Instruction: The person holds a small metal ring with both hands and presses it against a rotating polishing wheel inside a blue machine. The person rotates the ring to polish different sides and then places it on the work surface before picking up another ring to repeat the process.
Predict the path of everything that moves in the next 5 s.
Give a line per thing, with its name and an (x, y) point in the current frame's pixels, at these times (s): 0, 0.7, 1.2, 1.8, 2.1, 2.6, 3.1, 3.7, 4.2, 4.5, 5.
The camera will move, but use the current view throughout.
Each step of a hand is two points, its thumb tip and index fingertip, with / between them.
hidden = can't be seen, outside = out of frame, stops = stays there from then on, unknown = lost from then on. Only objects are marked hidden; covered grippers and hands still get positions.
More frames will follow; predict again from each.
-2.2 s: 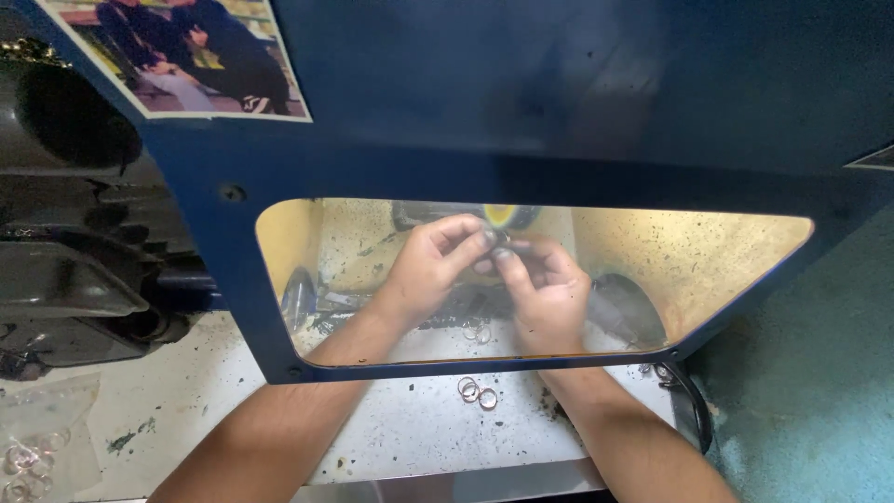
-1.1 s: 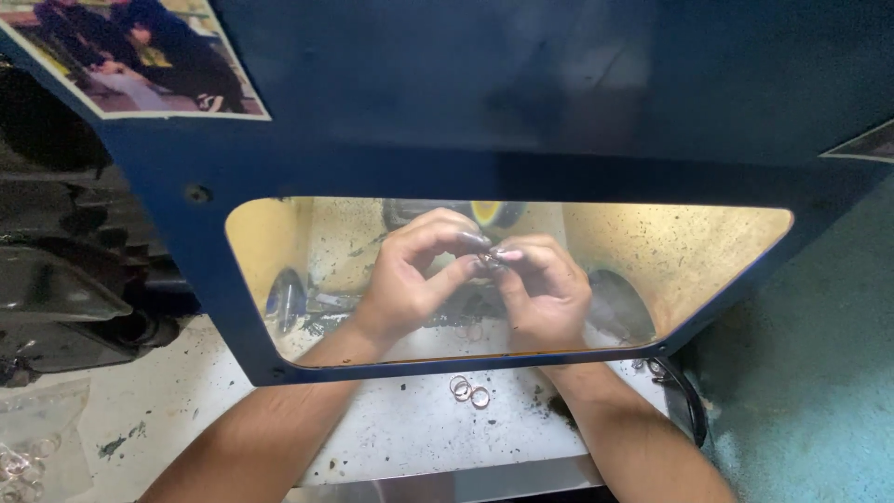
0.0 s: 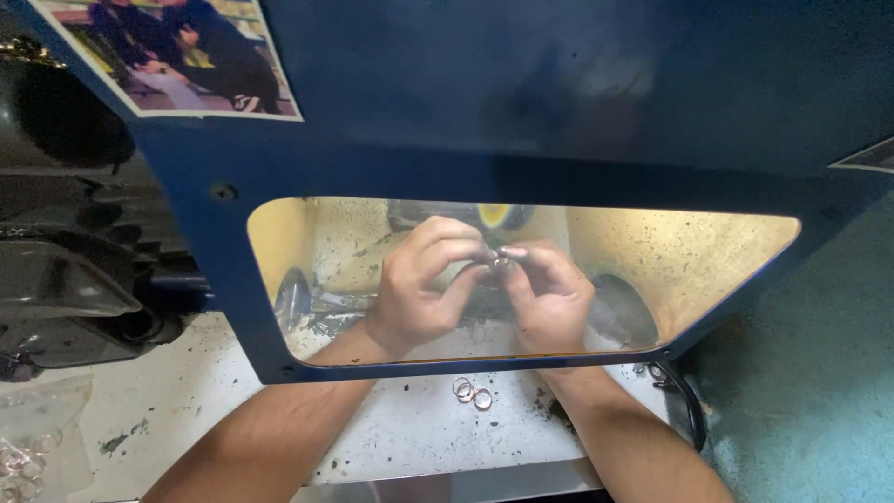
small shiny metal ring: (497, 260) (495, 262) (488, 257) (488, 243) (494, 245) (493, 243) (491, 244) (497, 260) (494, 236) (490, 236) (502, 271)
left hand: (489, 257)/(492, 254) (488, 258)/(489, 250) (481, 254)/(484, 248) (488, 244)/(488, 238) (495, 244)/(493, 243) (490, 241)/(491, 242) (489, 241)/(493, 240) (490, 254)/(489, 242) (485, 233)/(493, 231) (480, 235)/(486, 232) (492, 269)/(494, 264)
right hand: (504, 257)/(503, 249) (500, 260)/(504, 255) (494, 264)/(499, 255) (483, 238)/(487, 233) (492, 242)/(495, 238) (485, 238)/(491, 230) (486, 240)/(494, 233) (500, 265)/(505, 256) (494, 233)/(485, 234) (493, 227)/(483, 237) (506, 273)/(506, 262)

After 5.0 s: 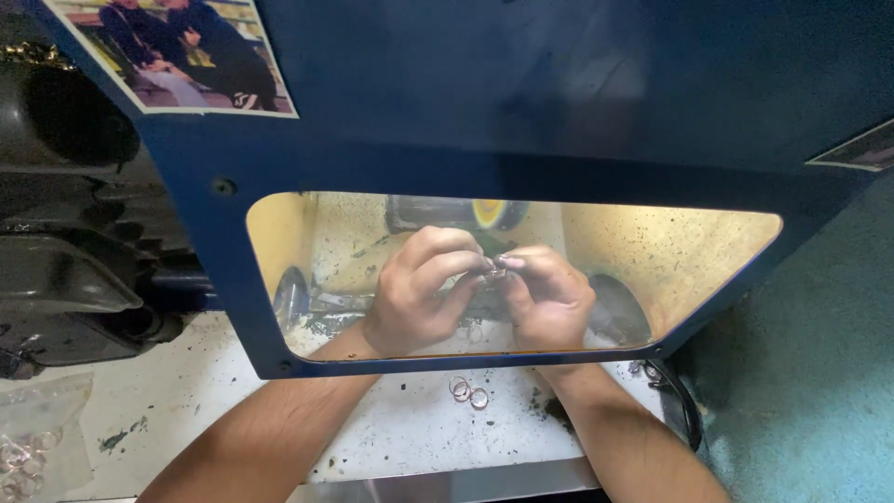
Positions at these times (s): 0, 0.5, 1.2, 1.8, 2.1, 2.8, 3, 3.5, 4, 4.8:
small shiny metal ring: (494, 268) (497, 268) (486, 260) (482, 232) (481, 232) (497, 257) (496, 258) (487, 246) (480, 236) (490, 259)
left hand: (485, 266)/(486, 261) (484, 268)/(487, 266) (479, 257)/(482, 253) (477, 232)/(484, 236) (472, 231)/(481, 233) (487, 257)/(491, 253) (489, 255)/(491, 248) (478, 242)/(483, 237) (476, 234)/(490, 236) (488, 247)/(497, 248)
right hand: (499, 270)/(499, 260) (502, 265)/(497, 257) (496, 259)/(493, 251) (488, 226)/(480, 229) (485, 227)/(477, 230) (504, 256)/(504, 252) (501, 255)/(501, 251) (490, 254)/(496, 245) (477, 240)/(486, 240) (487, 265)/(495, 263)

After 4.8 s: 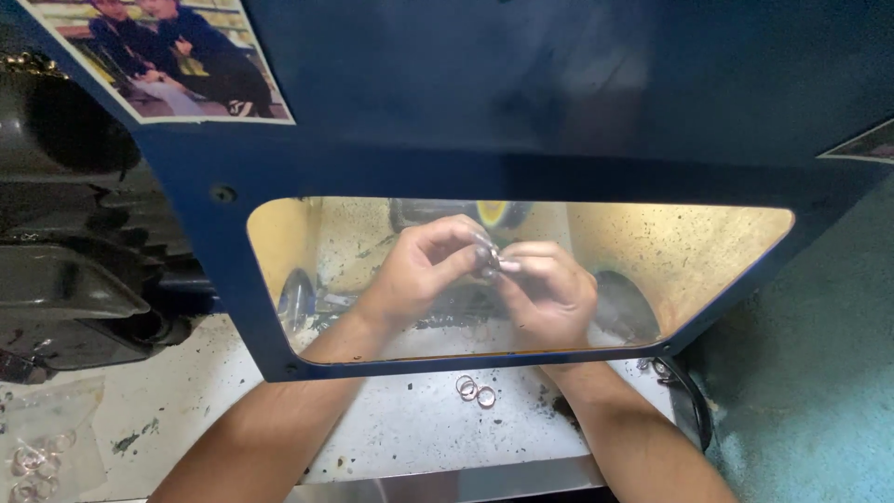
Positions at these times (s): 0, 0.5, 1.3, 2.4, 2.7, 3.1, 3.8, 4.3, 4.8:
small shiny metal ring: (493, 258) (495, 245) (491, 252) (482, 230) (494, 262) (501, 264) (495, 263) (487, 239) (482, 238)
left hand: (490, 247)/(500, 248) (485, 245)/(490, 238) (485, 246)/(493, 239) (480, 228)/(495, 229) (488, 250)/(495, 251) (493, 265)/(495, 248) (485, 259)/(491, 254) (480, 238)/(489, 235) (474, 238)/(481, 237)
right hand: (490, 265)/(498, 263) (498, 247)/(501, 240) (490, 253)/(498, 247) (481, 240)/(487, 239) (492, 265)/(501, 260) (508, 264)/(511, 255) (499, 264)/(503, 255) (491, 243)/(487, 236) (478, 242)/(481, 240)

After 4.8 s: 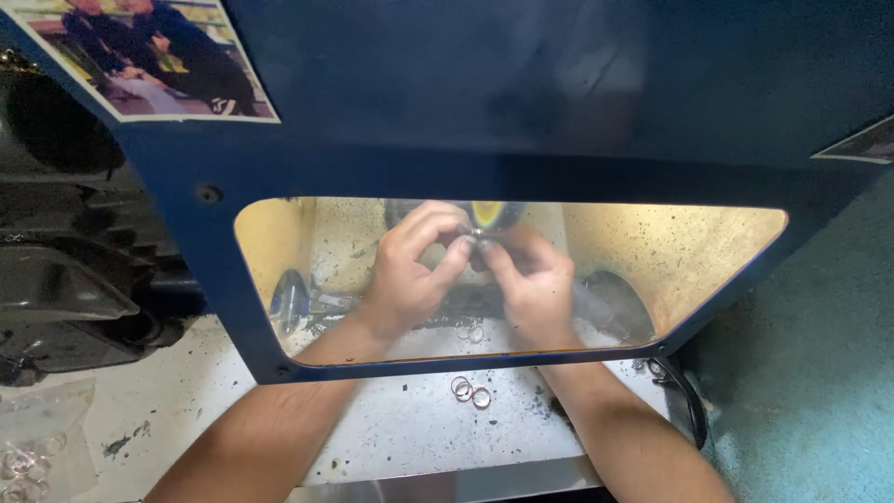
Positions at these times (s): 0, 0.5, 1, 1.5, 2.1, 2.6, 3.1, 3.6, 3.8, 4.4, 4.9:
small shiny metal ring: (476, 236) (485, 243) (489, 240) (490, 239) (492, 240) (491, 238) (489, 237) (489, 238) (488, 237) (492, 245) (451, 346)
left hand: (467, 236)/(475, 235) (478, 245)/(484, 241) (482, 246)/(490, 244) (481, 245)/(491, 242) (483, 245)/(491, 242) (481, 245)/(489, 242) (481, 243)/(489, 241) (479, 242)/(490, 240) (480, 242)/(488, 240) (493, 260)/(486, 257) (458, 356)/(446, 343)
right hand: (473, 240)/(476, 239) (483, 249)/(491, 243) (488, 245)/(496, 241) (488, 246)/(494, 238) (490, 247)/(496, 239) (491, 242)/(493, 237) (487, 242)/(495, 236) (489, 244)/(496, 236) (489, 241)/(493, 235) (496, 251)/(499, 242) (462, 364)/(454, 349)

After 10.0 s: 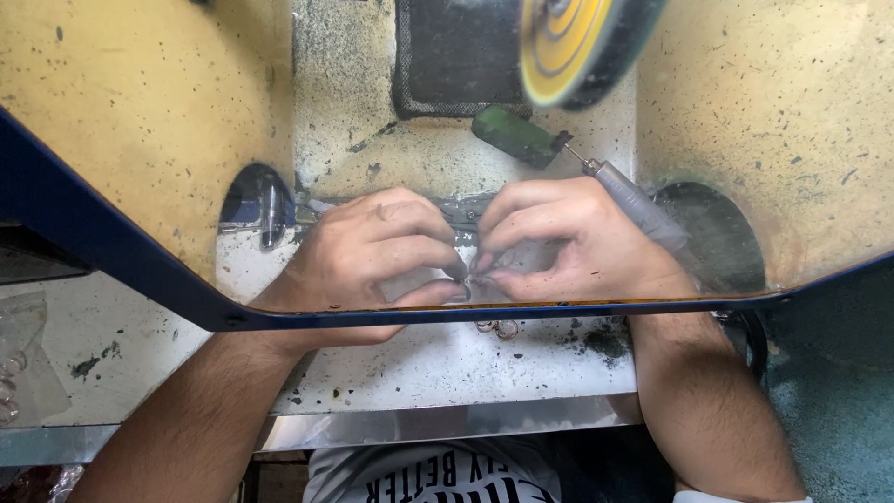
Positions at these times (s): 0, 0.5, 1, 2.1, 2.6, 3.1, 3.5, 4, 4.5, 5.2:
small shiny metal ring: (471, 279) (468, 276) (514, 250) hidden hidden hidden hidden hidden hidden hidden
small shiny metal ring: (486, 326) (486, 326) (488, 323) (523, 137) (534, 124) (531, 110) (521, 95) (531, 103) (522, 92) (535, 112)
left hand: (474, 290)/(462, 265) (473, 288)/(456, 256) (492, 356)/(479, 309) (521, 141)/(508, 135) (526, 126)/(531, 117) (528, 111)/(548, 113) (521, 109)/(530, 103) (531, 111)/(534, 115) (527, 107)/(531, 112) (531, 117)/(544, 115)
right hand: (475, 281)/(480, 268) (484, 272)/(474, 265) (527, 242)/(528, 235) (534, 147)/(526, 125) (549, 120)/(534, 119) (545, 106)/(544, 118) (539, 121)/(539, 133) (542, 109)/(540, 111) (532, 114)/(531, 112) (533, 115)/(524, 122)

